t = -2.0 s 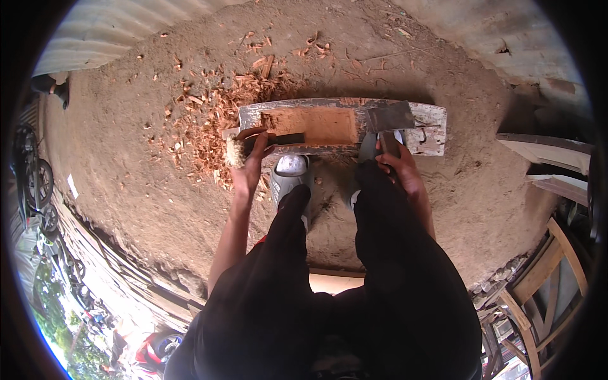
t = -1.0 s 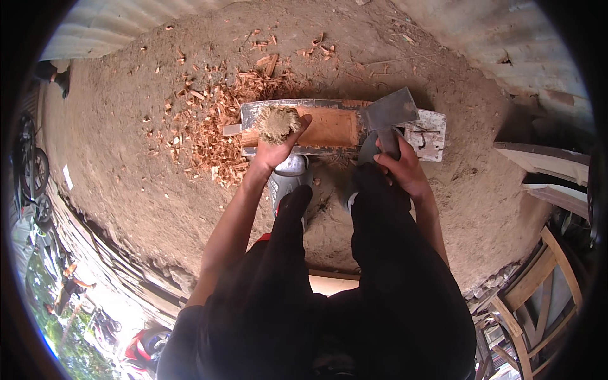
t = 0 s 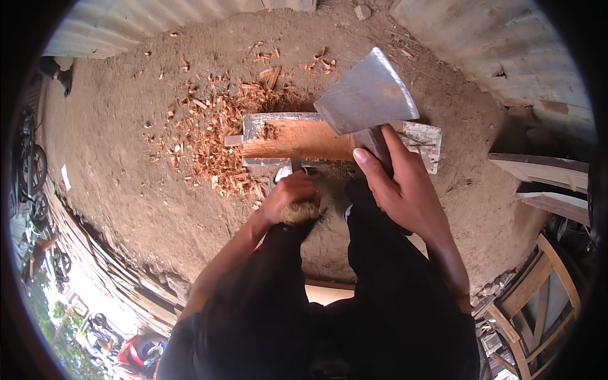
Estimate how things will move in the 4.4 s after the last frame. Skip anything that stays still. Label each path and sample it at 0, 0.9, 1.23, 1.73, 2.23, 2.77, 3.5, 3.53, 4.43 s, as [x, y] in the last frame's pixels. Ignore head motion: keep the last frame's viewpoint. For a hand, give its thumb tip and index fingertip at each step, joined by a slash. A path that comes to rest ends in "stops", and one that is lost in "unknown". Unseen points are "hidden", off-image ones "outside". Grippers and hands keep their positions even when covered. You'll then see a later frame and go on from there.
chisel with frayed wooden handle: [299, 190] [293, 122] [301, 127] [303, 187] [291, 121] [290, 123] [306, 190] [303, 189] [283, 126]
hatchet with wooden handle: [369, 128] [365, 109] [320, 106] [358, 123] [357, 114] [319, 106] [351, 133] [351, 133] [339, 108]
left hand: [317, 199]/[309, 197] [317, 123]/[312, 116] [323, 130]/[320, 114] [326, 192]/[314, 189] [315, 121]/[310, 118] [316, 123]/[313, 111] [326, 190]/[315, 192] [324, 185]/[312, 188] [308, 123]/[304, 128]
right hand: [362, 154]/[369, 138] [359, 137]/[364, 126] [322, 125]/[338, 102] [351, 155]/[355, 141] [354, 140]/[359, 133] [325, 130]/[338, 106] [348, 161]/[356, 137] [351, 161]/[359, 138] [336, 137]/[346, 121]

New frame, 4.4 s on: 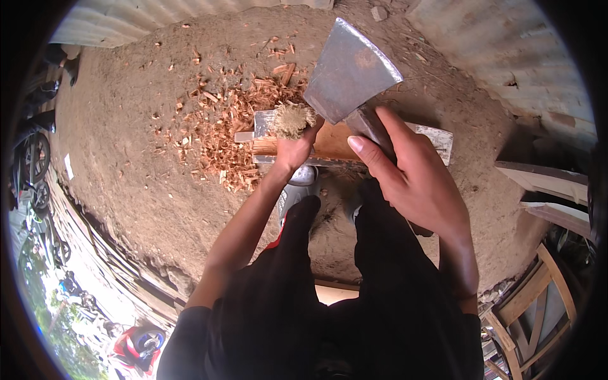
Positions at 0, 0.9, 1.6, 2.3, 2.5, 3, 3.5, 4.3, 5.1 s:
chisel with frayed wooden handle: [295, 124] [304, 128] [307, 177] [300, 122] [300, 120] [295, 136] [309, 191] [271, 133] [283, 144]
hatchet with wooden handle: [360, 110] [330, 115] [372, 140] [347, 87] [330, 91] [325, 120] [341, 134] [327, 105] [281, 132]
left hand: [321, 122]/[316, 127] [329, 130]/[327, 114] [322, 175]/[322, 165] [323, 124]/[318, 114] [324, 123]/[320, 108] [321, 139]/[319, 126] [328, 189]/[320, 188] [294, 127]/[292, 125] [307, 146]/[305, 130]
right hand: [357, 140]/[365, 124] [337, 150]/[349, 118] [370, 170]/[379, 143] [352, 127]/[362, 100] [328, 127]/[341, 106] [333, 152]/[344, 127] [346, 167]/[353, 137] [336, 154]/[341, 119] [299, 163]/[298, 124]

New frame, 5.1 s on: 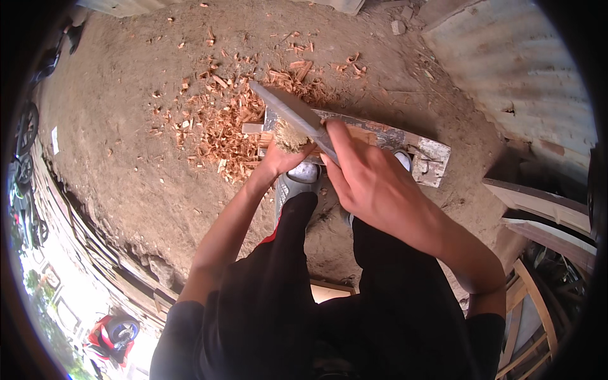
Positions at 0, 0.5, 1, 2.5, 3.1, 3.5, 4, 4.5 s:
chisel with frayed wooden handle: [291, 140] [286, 154] [265, 149] [280, 185] [246, 145] [256, 141] [279, 147] [270, 176]
hatchet with wooden handle: [313, 128] [323, 131] [377, 132] [333, 128] [357, 126] [320, 85] [266, 180] [358, 133]
left hand: [315, 144]/[314, 129] [308, 158]/[309, 155] [283, 147]/[282, 153] [298, 184]/[287, 190] [261, 137]/[262, 144] [264, 135]/[278, 128] [277, 162]/[275, 141] [289, 165]/[282, 174]
right hand: [328, 161]/[332, 123] [340, 169]/[346, 139] [379, 168]/[383, 142] [341, 166]/[346, 133] [364, 162]/[365, 135] [321, 155]/[326, 109] [308, 195]/[295, 155] [362, 169]/[365, 136]

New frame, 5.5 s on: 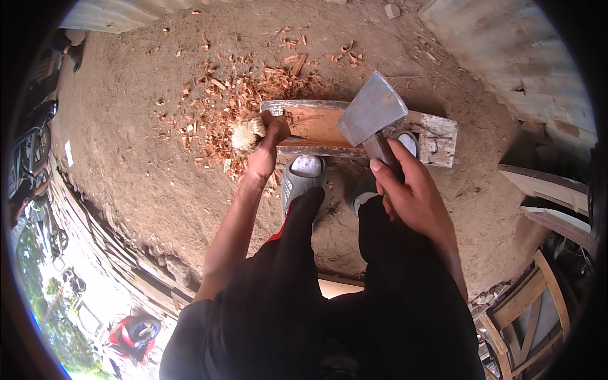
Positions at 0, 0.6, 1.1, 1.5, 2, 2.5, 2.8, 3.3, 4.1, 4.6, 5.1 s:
chisel with frayed wooden handle: [263, 134] [302, 116] [307, 113] [308, 125] [311, 177] [298, 126] [307, 129] [316, 151] [347, 167] [367, 149] [373, 145]
hatchet with wooden handle: [374, 135] [380, 127] [397, 48] [355, 105] [375, 123] [384, 116] [398, 117] [366, 155] [418, 126] [436, 127] [441, 129]
left hand: [280, 118]/[279, 130] [328, 114]/[322, 117] [332, 117]/[326, 107] [330, 129]/[331, 119] [333, 168]/[320, 168] [322, 117]/[319, 127] [333, 126]/[330, 124] [337, 156]/[329, 125] [362, 184]/[366, 166] [382, 165]/[391, 148] [389, 158]/[390, 145]
right hand: [377, 164]/[376, 150] [382, 160]/[381, 141] [391, 110]/[394, 60] [364, 144]/[370, 113] [380, 165]/[383, 138] [390, 153]/[388, 133] [398, 161]/[402, 125] [371, 191]/[375, 145] [421, 157]/[420, 131] [440, 150]/[433, 134] [445, 149]/[441, 133]

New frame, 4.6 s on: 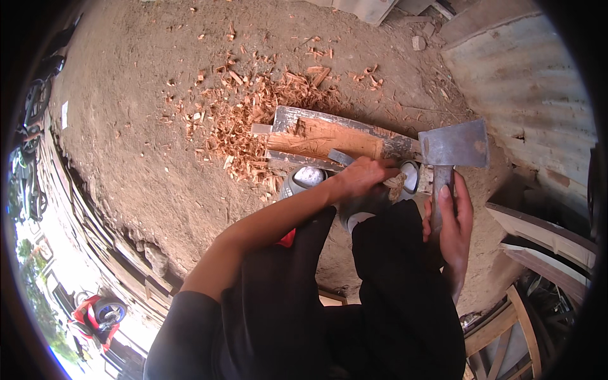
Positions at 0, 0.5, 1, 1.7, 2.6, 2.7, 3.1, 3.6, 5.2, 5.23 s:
chisel with frayed wooden handle: [371, 171] [376, 168] [371, 164] [368, 152] [368, 160] [368, 160] [369, 160] [356, 157] [365, 158] [367, 158]
hatchet with wooden handle: [446, 164] [448, 166] [425, 174] [436, 166] [447, 186] [453, 187] [439, 184] [423, 179] [428, 178] [431, 178]
left hand: [382, 189]/[393, 174] [389, 182]/[392, 171] [389, 173]/[389, 163] [385, 158]/[384, 151] [384, 170]/[383, 163] [384, 170]/[382, 163] [384, 171]/[384, 164] [376, 165]/[376, 156] [382, 167]/[383, 160] [381, 167]/[383, 160]
right hand: [446, 186]/[440, 169] [449, 185]/[446, 169] [427, 195]/[426, 182] [425, 185]/[427, 174] [428, 187]/[432, 188] [428, 187]/[432, 190] [413, 187]/[418, 189] [407, 189]/[413, 186] stops

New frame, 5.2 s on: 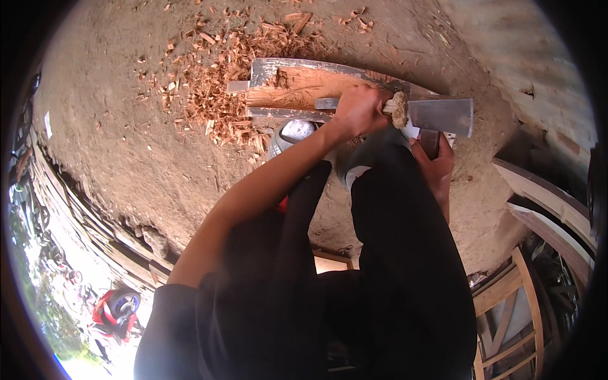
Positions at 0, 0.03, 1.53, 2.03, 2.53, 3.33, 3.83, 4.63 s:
chisel with frayed wooden handle: [361, 106] [363, 107] [359, 107] [354, 103] [352, 104] [350, 103] [350, 103] [341, 102]
hatchet with wooden handle: [434, 128] [437, 129] [435, 137] [428, 130] [425, 126] [421, 127] [425, 129] [424, 122]
left hand: [381, 116]/[381, 108] [380, 116]/[381, 108] [384, 120]/[387, 101] [378, 111]/[373, 98] [381, 114]/[373, 102] [377, 112]/[369, 100] [375, 113]/[372, 100] [367, 112]/[376, 88]
right hand: [412, 140]/[419, 136] [413, 139]/[420, 135] [424, 140]/[417, 144] [420, 136]/[414, 136] [417, 132]/[414, 136] [421, 134]/[413, 139] [411, 133]/[408, 135] [408, 130]/[403, 135]

